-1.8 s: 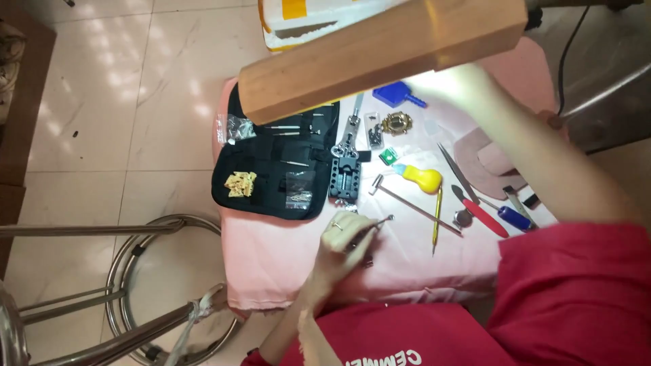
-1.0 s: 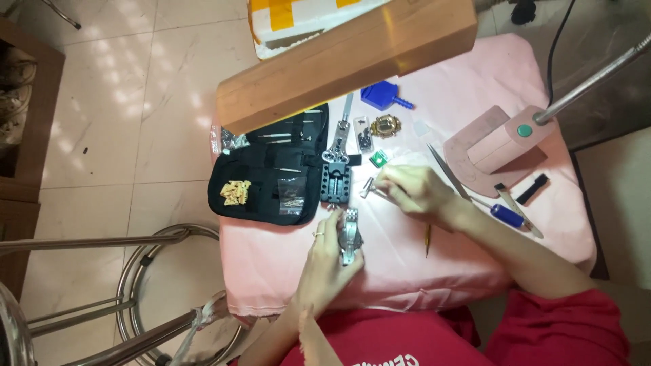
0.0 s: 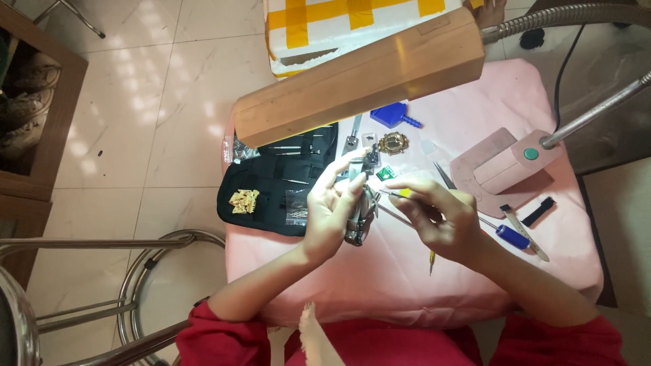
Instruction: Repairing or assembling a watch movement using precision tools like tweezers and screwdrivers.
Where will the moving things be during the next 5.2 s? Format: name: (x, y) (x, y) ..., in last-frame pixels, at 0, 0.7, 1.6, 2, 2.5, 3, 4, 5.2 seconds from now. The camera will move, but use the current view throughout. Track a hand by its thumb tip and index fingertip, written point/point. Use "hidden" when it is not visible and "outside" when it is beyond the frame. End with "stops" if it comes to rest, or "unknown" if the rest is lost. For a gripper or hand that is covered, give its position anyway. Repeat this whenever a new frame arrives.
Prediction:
silver metal-band wristwatch: (360, 208) (352, 213) (351, 220) (353, 220) (351, 221) (350, 222) (351, 218) (338, 207)
thin metal precision tool: (395, 195) (377, 214) (375, 223) (375, 222) (372, 222) (371, 223) (375, 210) (361, 221)
left hand: (359, 184)/(359, 158) (354, 189)/(353, 169) (360, 194)/(360, 174) (360, 195)/(363, 176) (356, 198)/(356, 173) (358, 197)/(359, 175) (359, 199)/(364, 184) (326, 178)/(323, 168)
right hand: (395, 197)/(392, 195) (386, 219)/(382, 215) (380, 226)/(376, 221) (376, 225)/(372, 220) (375, 229)/(369, 221) (376, 228)/(368, 221) (375, 224)/(370, 218) (368, 220)/(358, 223)

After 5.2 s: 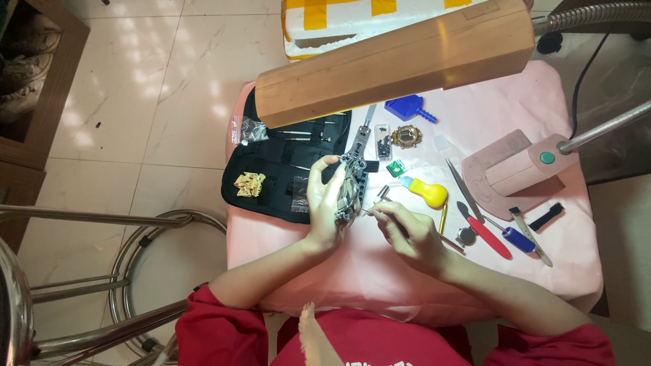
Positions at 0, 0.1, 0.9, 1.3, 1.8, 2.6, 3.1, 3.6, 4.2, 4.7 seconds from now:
silver metal-band wristwatch: (350, 197) (350, 197) (351, 198) (358, 195) (370, 192) (376, 195) stops
thin metal precision tool: (374, 213) (374, 214) (374, 215) (381, 208) hidden hidden hidden hidden (407, 186) (406, 198)
left hand: (340, 167)/(337, 156) (341, 167)/(337, 155) (342, 170)/(335, 158) (347, 171)/(335, 156) (365, 188)/(313, 146) (384, 205)/(368, 177) (381, 204)/(363, 175) (380, 203)/(357, 169) (380, 200)/(354, 166) (386, 204)/(360, 167)
right hand: (382, 212)/(371, 215) (382, 213)/(370, 214) (382, 214)/(370, 217) (383, 209)/(374, 212) (402, 214)/(395, 201) (412, 210)/(409, 203) (410, 212)/(407, 205) (409, 212)/(405, 206) (426, 188)/(419, 183) (412, 207)/(413, 203)

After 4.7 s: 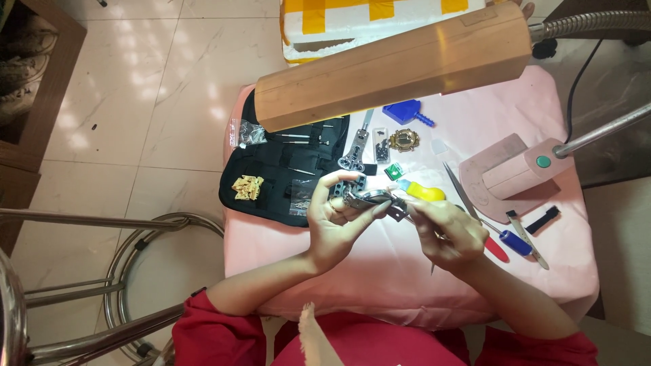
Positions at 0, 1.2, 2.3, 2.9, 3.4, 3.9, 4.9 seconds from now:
silver metal-band wristwatch: (374, 199) (378, 204) (385, 209) (388, 212) (390, 219) (390, 217) (387, 211)
thin metal precision tool: (404, 201) (410, 209) (412, 206) (416, 213) (412, 212) (412, 210) (413, 205)
left hand: (384, 207)/(359, 171) (383, 212)/(369, 189) (390, 217)/(370, 171) (392, 224)/(371, 170) (386, 229)/(368, 173) (388, 224)/(371, 169) (384, 216)/(363, 165)
right hand: (410, 210)/(411, 206) (411, 207)/(408, 196) (411, 201)/(407, 191) (418, 206)/(415, 195) (415, 213)/(407, 210) (418, 209)/(406, 207) (418, 206)/(409, 199)

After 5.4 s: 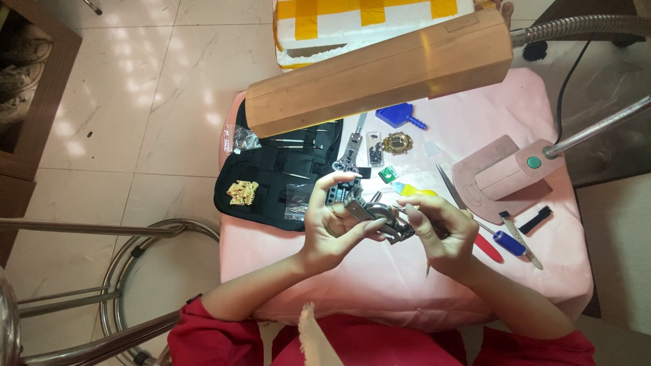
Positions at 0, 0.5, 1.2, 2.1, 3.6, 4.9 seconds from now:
silver metal-band wristwatch: (380, 217) (371, 216) (374, 215) (378, 214) (369, 221) (365, 216)
thin metal precision tool: (405, 208) (400, 215) (402, 215) (406, 212) (397, 209) (388, 211)
left hand: (377, 224)/(353, 172) (379, 228)/(355, 190) (381, 231)/(355, 184) (376, 219)/(356, 169) (370, 245)/(376, 197) (358, 229)/(370, 208)
right hand: (412, 210)/(402, 200) (407, 219)/(402, 209) (403, 217)/(399, 211) (401, 214)/(401, 202) (390, 204)/(386, 195) (379, 210)/(378, 213)

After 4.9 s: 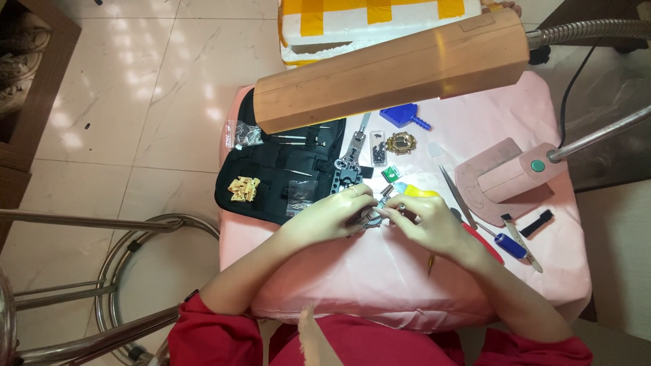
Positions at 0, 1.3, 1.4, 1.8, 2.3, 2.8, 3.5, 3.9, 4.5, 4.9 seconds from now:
thin metal precision tool: (392, 210) (402, 225) (402, 223) (404, 218) (402, 214) (402, 215) (405, 220) stops
left hand: (360, 228)/(373, 207) (372, 237)/(371, 199) (370, 232)/(368, 198) (363, 234)/(360, 205) (357, 224)/(362, 200) (358, 223)/(359, 204) stops
right hand: (383, 210)/(382, 213) (397, 225)/(392, 224) (400, 224)/(396, 223) (399, 218)/(395, 217) (402, 216)/(395, 215) (403, 217)/(396, 212) (407, 218)/(400, 218) (404, 218)/(398, 221) stops

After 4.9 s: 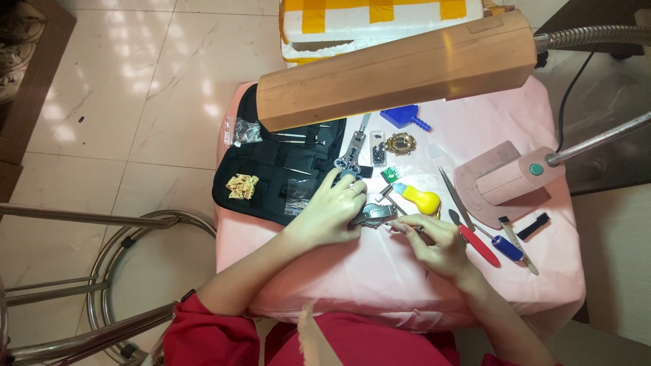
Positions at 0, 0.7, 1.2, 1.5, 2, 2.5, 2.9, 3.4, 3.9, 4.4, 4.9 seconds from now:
thin metal precision tool: (403, 227) (399, 229) (397, 230) (396, 230) (390, 230) (388, 229) (390, 227) (391, 228) (391, 227) (391, 227) hidden
left hand: (355, 227)/(358, 206) (355, 227)/(358, 206) (354, 226)/(358, 206) (354, 227)/(358, 207) (364, 237)/(371, 212) (376, 233)/(377, 223) (378, 230)/(375, 222) (378, 231)/(380, 225) (377, 231)/(385, 213) (358, 222)/(376, 202) (380, 234)/(387, 223)
right hand: (401, 223)/(393, 226) (398, 226)/(391, 227) (398, 228)/(391, 229) (396, 228)/(389, 228) (385, 229)/(379, 225) (379, 229)/(373, 223) (383, 228)/(376, 219) (383, 227)/(378, 222) (388, 229)/(386, 224) (393, 228)/(390, 226) (385, 230)/(385, 227)

